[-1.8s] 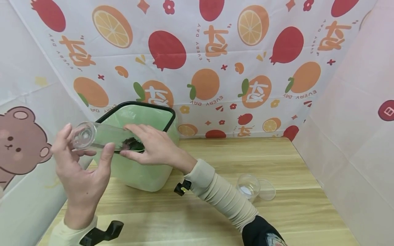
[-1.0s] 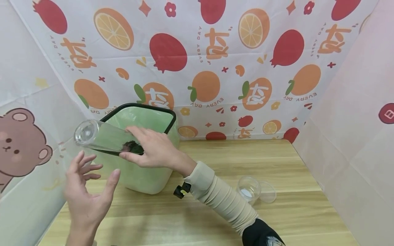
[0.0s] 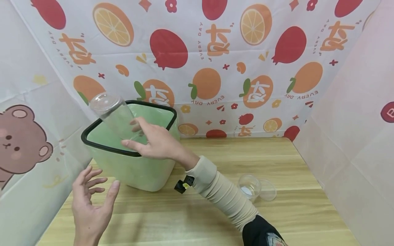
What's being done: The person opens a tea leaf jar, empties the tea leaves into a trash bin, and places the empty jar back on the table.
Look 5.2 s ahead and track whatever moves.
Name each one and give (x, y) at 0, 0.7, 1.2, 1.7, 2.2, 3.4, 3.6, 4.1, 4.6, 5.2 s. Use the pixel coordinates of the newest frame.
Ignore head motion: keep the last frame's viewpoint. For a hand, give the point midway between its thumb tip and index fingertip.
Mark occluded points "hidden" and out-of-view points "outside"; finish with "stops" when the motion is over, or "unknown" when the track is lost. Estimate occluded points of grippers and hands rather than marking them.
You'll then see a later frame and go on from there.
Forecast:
clear plastic tea jar: (118, 120) (127, 112) (127, 113) (123, 117) (123, 121) (131, 148) (134, 153) (141, 160) (150, 166) (158, 175)
left hand: (92, 178) (88, 182) (89, 183) (88, 187) (93, 186) (95, 171) (93, 167) (107, 161) (127, 164) (139, 169)
right hand: (114, 134) (118, 131) (119, 134) (116, 135) (115, 133) (128, 133) (130, 134) (135, 142) (140, 146) (146, 150)

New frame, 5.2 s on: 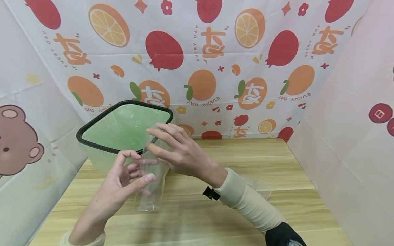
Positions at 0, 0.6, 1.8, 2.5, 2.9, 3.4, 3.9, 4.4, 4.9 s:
clear plastic tea jar: (153, 175) (163, 172) (190, 179) (201, 182) (207, 184) (209, 185) (210, 182) (201, 177) (200, 178)
left hand: (134, 169) (147, 166) (182, 178) (192, 184) (198, 185) (201, 186) (201, 183) (192, 178) (189, 177)
right hand: (141, 150) (156, 147) (198, 158) (214, 170) (221, 173) (223, 174) stops

